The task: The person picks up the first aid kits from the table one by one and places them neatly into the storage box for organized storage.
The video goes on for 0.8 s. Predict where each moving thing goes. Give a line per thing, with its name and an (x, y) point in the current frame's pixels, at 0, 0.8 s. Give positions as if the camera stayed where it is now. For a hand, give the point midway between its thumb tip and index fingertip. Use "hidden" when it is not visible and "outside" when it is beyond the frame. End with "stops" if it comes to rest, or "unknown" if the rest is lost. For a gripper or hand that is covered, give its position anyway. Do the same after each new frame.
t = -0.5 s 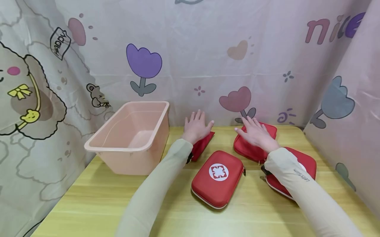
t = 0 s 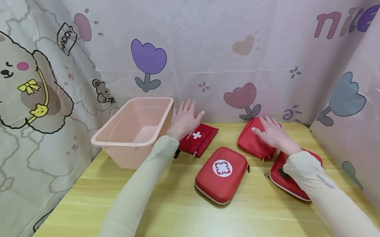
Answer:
left hand: (195, 107) (155, 109)
right hand: (254, 123) (281, 134)

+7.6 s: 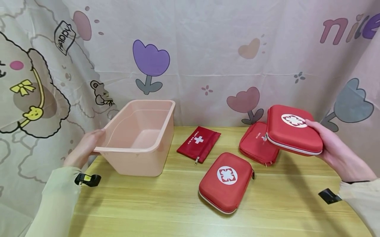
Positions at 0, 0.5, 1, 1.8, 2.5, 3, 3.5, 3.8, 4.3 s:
red hard-shell first aid case: hidden hidden (279, 120) (268, 115) (258, 112) (250, 110) (242, 110) (238, 110) (228, 109)

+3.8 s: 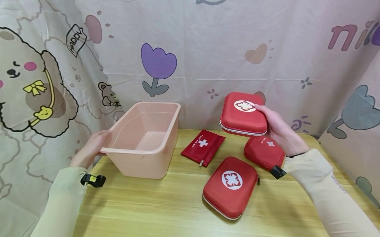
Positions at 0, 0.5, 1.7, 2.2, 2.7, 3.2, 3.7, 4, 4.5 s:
red hard-shell first aid case: (244, 114) (234, 113) (214, 109) (207, 109) (199, 109) (191, 107) (184, 107) (179, 106) (172, 107)
right hand: (252, 106) (242, 105) (221, 103) (214, 102) (206, 101) (198, 100) (190, 98) (184, 98) (178, 98)

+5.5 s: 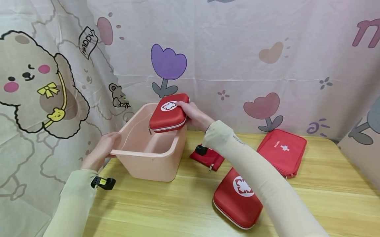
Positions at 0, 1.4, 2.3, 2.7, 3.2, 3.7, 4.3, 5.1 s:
red hard-shell first aid case: (169, 113) (156, 128) (159, 140) (163, 144) stops
right hand: (173, 104) (156, 115) (151, 134) (147, 132) (155, 126) (185, 127) (220, 132) (263, 141)

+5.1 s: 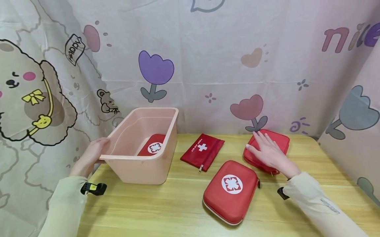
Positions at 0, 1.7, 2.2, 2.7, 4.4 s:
red soft first aid bag: (268, 151) (265, 154) (266, 156) (266, 156) (277, 156)
right hand: (248, 140) (265, 158) (267, 159) (275, 154) (283, 157)

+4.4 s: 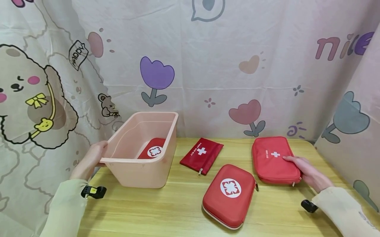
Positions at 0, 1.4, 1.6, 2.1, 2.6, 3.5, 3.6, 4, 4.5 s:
red soft first aid bag: (275, 159) (265, 145) (263, 143) (260, 138) (256, 134) (245, 128) (243, 128) (237, 126) (232, 124)
right hand: (281, 160) (275, 141) (273, 139) (271, 134) (268, 129) (255, 123) (253, 123) (248, 121) (241, 119)

